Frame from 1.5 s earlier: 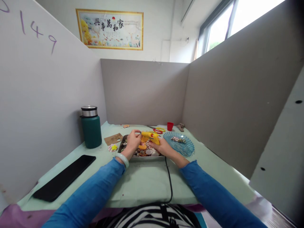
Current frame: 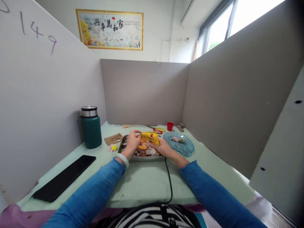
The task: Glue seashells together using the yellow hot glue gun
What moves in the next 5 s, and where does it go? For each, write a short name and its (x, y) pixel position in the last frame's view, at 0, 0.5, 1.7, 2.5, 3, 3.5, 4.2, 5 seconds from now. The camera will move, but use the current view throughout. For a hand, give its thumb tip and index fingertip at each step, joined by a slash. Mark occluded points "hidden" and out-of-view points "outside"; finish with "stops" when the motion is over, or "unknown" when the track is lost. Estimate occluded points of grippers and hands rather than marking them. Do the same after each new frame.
yellow hot glue gun: (152, 136) (152, 135) (152, 136) (155, 134) stops
orange scallop seashell: (144, 139) (144, 139) (143, 139) (145, 138) (151, 145) stops
left hand: (141, 136)/(140, 132) (141, 136)/(140, 132) (140, 135)/(139, 132) (144, 136)/(142, 134) (152, 142)/(149, 141) (154, 141)/(153, 139) (152, 139)/(149, 139) (153, 139)/(151, 141)
right hand: (148, 143)/(148, 142) (148, 143)/(148, 141) (149, 143)/(148, 142) (150, 140)/(151, 140) stops

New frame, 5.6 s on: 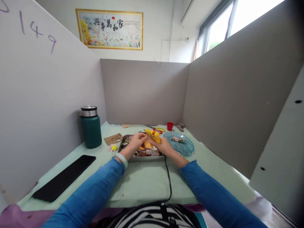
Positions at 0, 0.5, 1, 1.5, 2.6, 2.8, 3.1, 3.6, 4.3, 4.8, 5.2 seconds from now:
left hand: (150, 136)/(148, 139) (153, 141)/(151, 143) (153, 141)/(151, 142) (152, 140)/(148, 143) (153, 140)/(150, 141) stops

